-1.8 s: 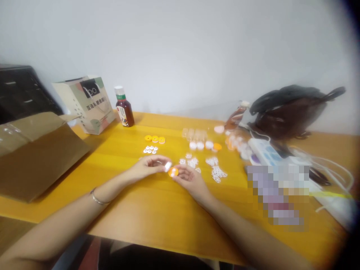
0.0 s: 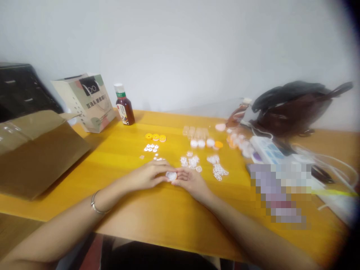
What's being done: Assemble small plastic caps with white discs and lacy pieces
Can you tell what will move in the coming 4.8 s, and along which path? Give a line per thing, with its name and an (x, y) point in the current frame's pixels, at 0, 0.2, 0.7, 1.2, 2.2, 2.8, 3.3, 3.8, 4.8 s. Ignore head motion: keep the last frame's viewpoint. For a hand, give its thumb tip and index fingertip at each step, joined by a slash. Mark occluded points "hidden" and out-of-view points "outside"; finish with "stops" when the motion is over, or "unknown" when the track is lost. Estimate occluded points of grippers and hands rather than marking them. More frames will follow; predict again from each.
left hand: (169, 178)/(180, 172) (169, 179)/(178, 172) (172, 184)/(179, 172) (172, 186)/(179, 174) (174, 184)/(176, 171) (173, 182)/(177, 174) (171, 178)/(175, 174) (171, 178)/(176, 174) (171, 161)/(174, 160)
right hand: (172, 183)/(173, 173) (172, 184)/(173, 173) (175, 179)/(179, 170) (175, 184)/(177, 175) (213, 156)/(216, 158) (210, 159)/(212, 163) (206, 156)/(207, 160) (215, 156)/(214, 160) (179, 172)/(183, 175)

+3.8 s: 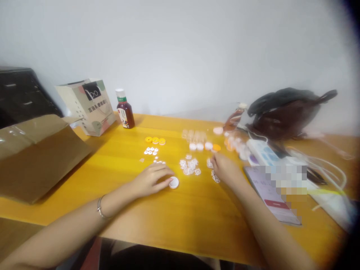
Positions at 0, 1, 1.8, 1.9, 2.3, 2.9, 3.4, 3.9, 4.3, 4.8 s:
white lacy plastic piece: hidden hidden hidden hidden (176, 151) (174, 165) (176, 170) hidden hidden hidden
left hand: (171, 181)/(176, 177) (171, 163)/(173, 162) (189, 159)/(191, 160) (190, 157)/(190, 158) (177, 151)/(172, 153) (173, 170)/(174, 162) (175, 172)/(178, 167) (176, 174)/(177, 168) (177, 174)/(176, 168) (178, 172)/(175, 171)
right hand: (213, 159)/(212, 163) (179, 175)/(182, 177) (180, 174)/(183, 175) (180, 174)/(183, 176) (181, 173)/(184, 175) (181, 172)/(179, 175) (179, 173)/(176, 175) (179, 174)/(176, 176) (178, 176)/(176, 177) (177, 177)/(177, 180)

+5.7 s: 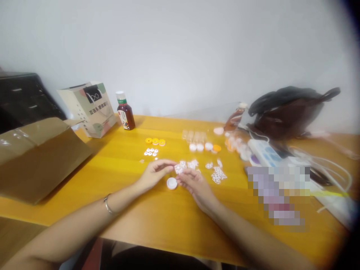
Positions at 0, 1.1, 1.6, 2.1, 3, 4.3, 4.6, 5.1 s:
white lacy plastic piece: (179, 170) (186, 163) (182, 167) (180, 170) (179, 176) stops
left hand: (173, 168)/(176, 165) (177, 175)/(178, 174) (174, 166)/(176, 165) (171, 170)/(172, 167) (167, 181)/(174, 183) (172, 177)/(179, 172) stops
right hand: (181, 174)/(182, 173) (188, 167)/(188, 167) (184, 171)/(185, 171) (181, 174)/(182, 175) (178, 179)/(178, 179) stops

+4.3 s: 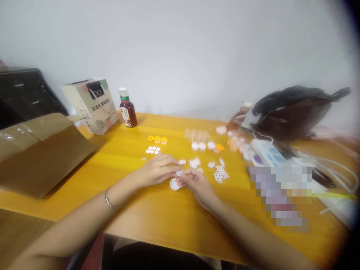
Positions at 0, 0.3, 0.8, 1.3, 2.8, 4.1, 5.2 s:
white round plastic cap: (175, 184) (175, 184) (175, 184) (175, 184) (176, 183) (178, 176) (181, 169)
white lacy plastic piece: (179, 174) (179, 173) (179, 174) (179, 171) (177, 179) (177, 171) (181, 165)
clear plastic cover: (187, 133) (187, 133) (187, 133) (187, 133) (187, 133) (187, 133) (179, 145)
left hand: (175, 175)/(182, 170) (175, 174)/(181, 170) (175, 175)/(183, 171) (177, 177)/(185, 168) (176, 181)/(177, 179) (174, 152)/(174, 152) (178, 142)/(177, 139)
right hand: (182, 175)/(181, 177) (182, 174)/(182, 177) (182, 175)/(181, 177) (182, 172)/(183, 177) (174, 189)/(177, 180) (176, 181)/(179, 172) (182, 174)/(182, 167)

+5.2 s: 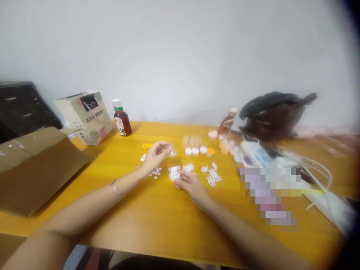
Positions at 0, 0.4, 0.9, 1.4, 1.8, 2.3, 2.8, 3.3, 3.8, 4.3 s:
white round plastic cap: (174, 175) (174, 179) (174, 180) (173, 182) (173, 183) (174, 180) (174, 183) (175, 180) stops
clear plastic cover: (172, 151) (174, 171) (174, 174) (172, 176) (173, 175) (173, 174) (172, 177) (173, 175) stops
left hand: (171, 149)/(170, 146) (172, 171)/(170, 164) (173, 175)/(171, 169) (171, 176)/(172, 169) (171, 175)/(172, 170) (171, 173)/(173, 169) (172, 176)/(168, 172) (172, 175)/(169, 171) (172, 179)/(166, 177) (171, 175)/(169, 171)
right hand: (175, 180)/(176, 173) (173, 182)/(173, 176) (173, 183)/(172, 177) (174, 184)/(172, 180) (174, 184)/(172, 180) (175, 183)/(174, 178) stops

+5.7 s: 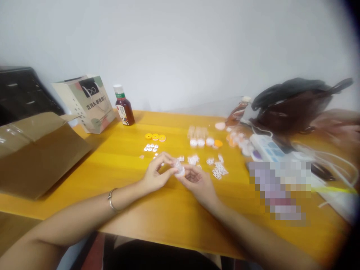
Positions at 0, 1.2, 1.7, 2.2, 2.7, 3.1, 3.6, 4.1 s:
left hand: (176, 170)/(171, 167) (172, 162)/(180, 156) (175, 165)/(177, 151) (176, 166)/(174, 153) (173, 163)/(177, 151) (179, 169)/(179, 160) (180, 171)/(185, 169) (178, 183)/(187, 174)
right hand: (177, 176)/(178, 169) (179, 175)/(177, 171) (179, 175)/(177, 170) (179, 176)/(176, 170) (179, 175)/(177, 169) (178, 175)/(177, 167) (180, 178)/(179, 181) (183, 182)/(180, 183)

